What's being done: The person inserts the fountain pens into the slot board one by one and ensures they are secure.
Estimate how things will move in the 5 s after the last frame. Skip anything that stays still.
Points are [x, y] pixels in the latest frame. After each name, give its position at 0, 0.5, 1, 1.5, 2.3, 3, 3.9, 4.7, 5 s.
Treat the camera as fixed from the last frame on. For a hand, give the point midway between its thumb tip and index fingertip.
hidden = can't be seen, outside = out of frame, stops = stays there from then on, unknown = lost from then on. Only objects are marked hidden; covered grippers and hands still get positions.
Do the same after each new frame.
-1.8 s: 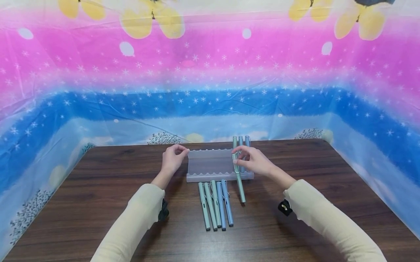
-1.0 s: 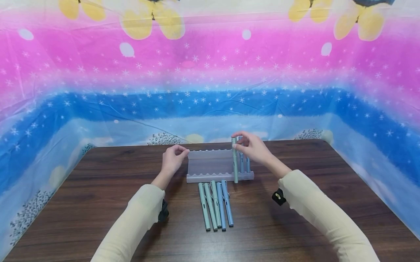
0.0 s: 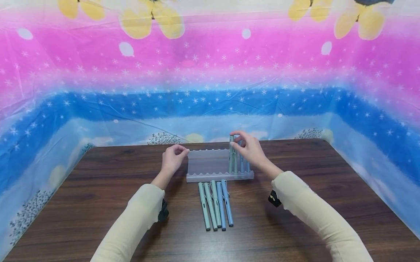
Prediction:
blue fountain pen: [228, 203] [228, 203] [228, 203] [228, 203] [228, 203] [228, 203] [228, 203] [231, 204] [239, 204]
right hand: [225, 138] [224, 140] [224, 142] [224, 142] [223, 142] [222, 158] [222, 178] [222, 183] [225, 183]

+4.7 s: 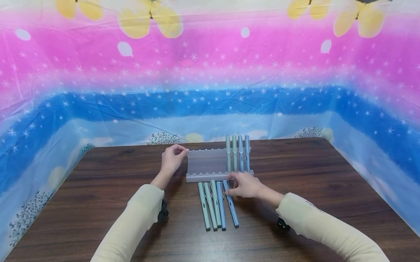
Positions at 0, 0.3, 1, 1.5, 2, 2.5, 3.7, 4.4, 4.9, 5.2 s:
blue fountain pen: [231, 204] [239, 204] [240, 207] [241, 207] [240, 200] [236, 188] [229, 157] [225, 153] stops
right hand: [221, 183] [224, 182] [223, 185] [224, 187] [222, 177] [223, 165] [223, 138] [220, 136] [217, 140] [217, 141]

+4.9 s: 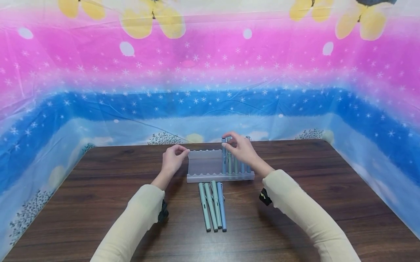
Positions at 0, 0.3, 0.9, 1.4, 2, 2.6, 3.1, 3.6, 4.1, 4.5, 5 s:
blue fountain pen: [222, 207] [222, 207] [222, 207] [222, 207] [222, 207] [222, 207] [222, 207] [222, 207] [231, 207] [233, 209] [234, 209]
right hand: [218, 141] [218, 141] [218, 142] [217, 142] [217, 142] [214, 160] [217, 177] [215, 183] [219, 184] [218, 187] [218, 188]

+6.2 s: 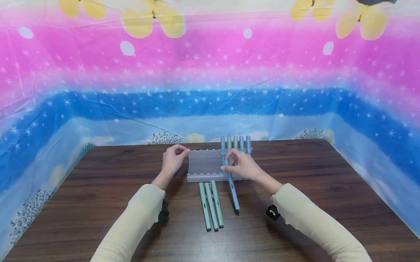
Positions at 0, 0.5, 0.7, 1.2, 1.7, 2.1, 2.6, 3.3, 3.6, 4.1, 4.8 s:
blue fountain pen: [232, 185] [228, 168] [226, 162] [224, 154] [219, 151] [219, 153] stops
right hand: [220, 162] [219, 147] [218, 142] [216, 134] [213, 132] [213, 136] [210, 140] [212, 143] [212, 143] [212, 142] [214, 159]

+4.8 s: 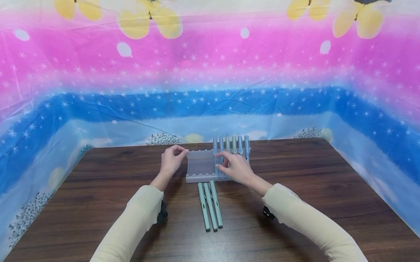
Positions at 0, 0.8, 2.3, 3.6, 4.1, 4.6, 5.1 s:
green fountain pen: [216, 205] [216, 205] [231, 203] [218, 170] [217, 161] [214, 154] [212, 154]
right hand: [212, 160] [211, 179] [213, 184] [211, 150] [211, 143] [210, 137] [209, 138]

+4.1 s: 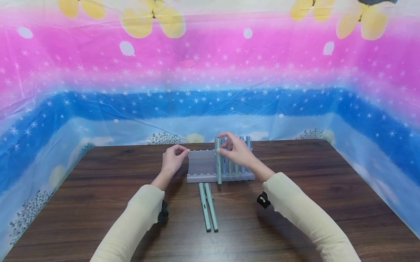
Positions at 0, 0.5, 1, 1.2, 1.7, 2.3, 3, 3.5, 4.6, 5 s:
green fountain pen: [219, 161] [216, 155] [214, 154] [213, 156] stops
right hand: [213, 143] [212, 137] [211, 138] [210, 141] [209, 143] [206, 143] [207, 142] [206, 142] [203, 172] [204, 182]

